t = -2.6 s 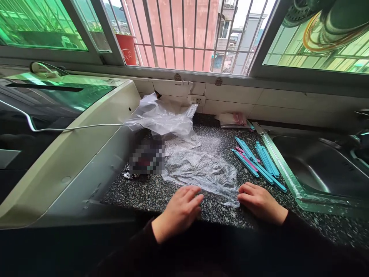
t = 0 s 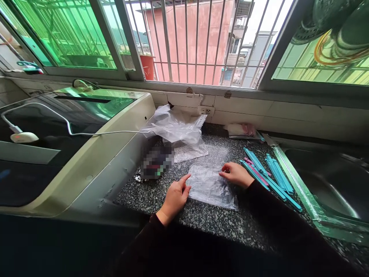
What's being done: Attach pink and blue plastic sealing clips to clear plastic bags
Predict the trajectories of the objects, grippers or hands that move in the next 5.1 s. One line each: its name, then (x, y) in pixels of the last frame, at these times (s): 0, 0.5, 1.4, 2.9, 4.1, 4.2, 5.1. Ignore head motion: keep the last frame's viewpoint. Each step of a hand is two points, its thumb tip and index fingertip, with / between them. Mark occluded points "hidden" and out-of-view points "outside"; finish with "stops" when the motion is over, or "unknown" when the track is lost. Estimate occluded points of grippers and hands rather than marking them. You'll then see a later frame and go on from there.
clear plastic bag: (211, 185) (207, 182) (198, 178) (199, 180) (206, 202) (204, 201) (197, 182)
left hand: (189, 186)/(190, 175) (188, 185)/(187, 175) (182, 180)/(182, 173) (187, 190)/(182, 176) (182, 200)/(188, 198) (181, 199)/(187, 198) (180, 186)/(178, 196)
right hand: (222, 172)/(224, 173) (219, 166)/(221, 169) (217, 186)/(219, 190) (214, 168)/(215, 169) (226, 196)/(221, 196) (229, 200)/(220, 194) (216, 190)/(213, 184)

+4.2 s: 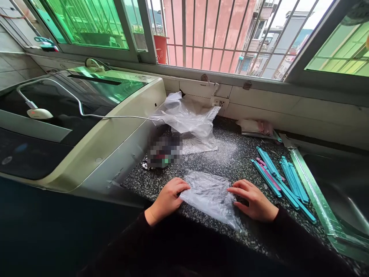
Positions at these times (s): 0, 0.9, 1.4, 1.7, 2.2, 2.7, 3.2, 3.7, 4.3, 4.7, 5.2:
clear plastic bag: (210, 197) (204, 177) (206, 178) (211, 177) (227, 180) (216, 181) (219, 175) (222, 181) (225, 190) (220, 187) (218, 175)
left hand: (187, 192)/(193, 191) (186, 179)/(183, 187) (193, 188)/(193, 180) (198, 182)/(200, 179) (222, 157)/(218, 160) (217, 154)/(212, 157) (223, 160)/(216, 165) (229, 173)/(219, 177) (228, 183)/(222, 186) (225, 163)/(219, 168) (223, 162)/(217, 166)
right hand: (235, 200)/(227, 192) (223, 187)/(220, 181) (220, 188)/(221, 187) (230, 183)/(230, 186) (232, 174)/(234, 181) (224, 188)/(226, 192) (230, 177)/(225, 179) (242, 166)/(241, 172) (240, 167)/(239, 172) (231, 172)/(227, 172) (233, 175)/(231, 177)

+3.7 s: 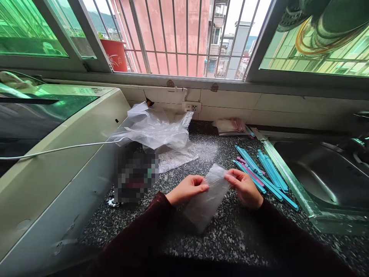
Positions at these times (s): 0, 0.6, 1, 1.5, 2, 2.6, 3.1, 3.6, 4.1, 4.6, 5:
clear plastic bag: (208, 199) (212, 208) (206, 206) (203, 191) (199, 188) (197, 186) (197, 191) (197, 199) (187, 191) (192, 191) (191, 190)
pink sealing clip: (248, 165) (248, 165) (248, 165) (248, 165) (246, 163) (235, 156) (213, 170) (205, 178) (203, 168) (203, 170) (204, 173)
left hand: (212, 188)/(204, 192) (214, 200)/(209, 202) (207, 176)/(202, 182) (205, 175)/(200, 179) (199, 173)/(199, 170) (199, 170)/(200, 172) (202, 173)/(203, 177) (206, 176)/(203, 182) (190, 161)/(188, 170) (186, 159)/(193, 171) (194, 164)/(193, 173)
right hand: (225, 176)/(225, 180) (222, 177)/(224, 181) (215, 186)/(211, 184) (218, 185)/(217, 187) (239, 159)/(242, 161) (233, 148)/(233, 148) (212, 173)/(212, 172) (205, 181)/(204, 177) (219, 175)/(219, 172) (217, 176)/(217, 174) (216, 177)/(215, 175)

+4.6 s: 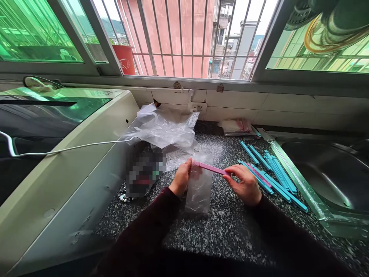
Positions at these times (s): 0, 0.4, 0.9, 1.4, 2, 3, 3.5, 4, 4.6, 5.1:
pink sealing clip: (210, 168) (211, 171) (211, 171) (210, 171) (211, 170) (230, 168) (226, 170) (225, 172) (235, 165) (225, 172)
left hand: (194, 157)/(200, 169) (201, 162)/(200, 172) (202, 164)/(199, 173) (201, 164)/(198, 173) (200, 163)/(197, 171) (196, 160)/(192, 168) (194, 159)/(189, 168) (197, 159)/(194, 169) (201, 165)/(197, 169) (209, 172)/(208, 175)
right hand: (224, 175)/(224, 173) (223, 175)/(222, 174) (224, 176)/(222, 177) (224, 175)/(222, 176) (224, 175)/(223, 174) (232, 171)/(230, 168) (225, 174)/(226, 170) (223, 174)/(223, 172) (232, 165)/(232, 164) (223, 174)/(223, 174)

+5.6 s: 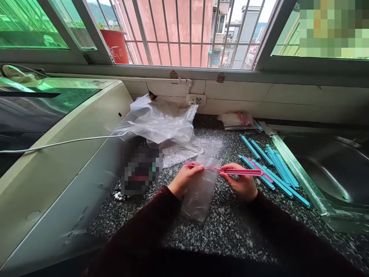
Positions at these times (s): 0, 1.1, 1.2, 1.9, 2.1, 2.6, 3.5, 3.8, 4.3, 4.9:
clear plastic bag: (201, 191) (202, 183) (202, 182) (202, 184) (201, 187) (201, 192) (195, 184) (195, 188) (197, 193) (196, 195)
pink sealing clip: (222, 170) (221, 167) (221, 167) (217, 166) (211, 166) (206, 166) (202, 164) (207, 171) stops
left hand: (206, 166)/(203, 171) (201, 163)/(199, 168) (202, 163)/(199, 168) (205, 165)/(202, 172) (205, 166)/(205, 171) (208, 168)/(208, 168) (193, 156)/(190, 162) (197, 158)/(193, 164) (200, 160)/(198, 168) (204, 165)/(199, 169)
right hand: (221, 172)/(221, 170) (224, 171)/(223, 165) (224, 171)/(223, 166) (225, 172)/(221, 166) (222, 172)/(217, 165) (219, 172)/(212, 166) (221, 171)/(218, 167) (221, 172)/(215, 178) (215, 179)/(220, 186) (212, 181)/(214, 185)

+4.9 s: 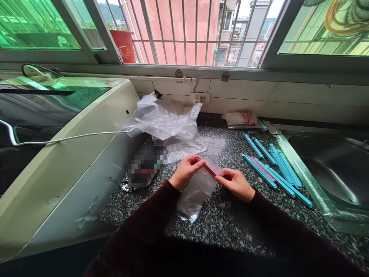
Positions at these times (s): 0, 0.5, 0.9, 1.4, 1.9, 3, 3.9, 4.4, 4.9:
clear plastic bag: (198, 189) (200, 189) (218, 169) (218, 173) (206, 186) (214, 179) (240, 115) (235, 115) (232, 114)
pink sealing clip: (209, 169) (210, 169) (225, 153) (225, 154) (210, 162) (217, 157) hidden hidden hidden
left hand: (206, 161)/(202, 165) (206, 161)/(202, 166) (214, 177)/(213, 181) (216, 184)/(216, 187) (206, 161)/(209, 161) (216, 167)/(216, 169) (236, 122)/(232, 113) (232, 136)/(228, 127) (192, 136)/(193, 139)
right hand: (214, 177)/(216, 181) (215, 175)/(219, 180) (233, 161)/(234, 165) (234, 161)/(235, 166) (215, 178)/(216, 178) (227, 163)/(229, 163) (250, 118)/(253, 121) (242, 114)/(244, 117) (187, 122)/(186, 119)

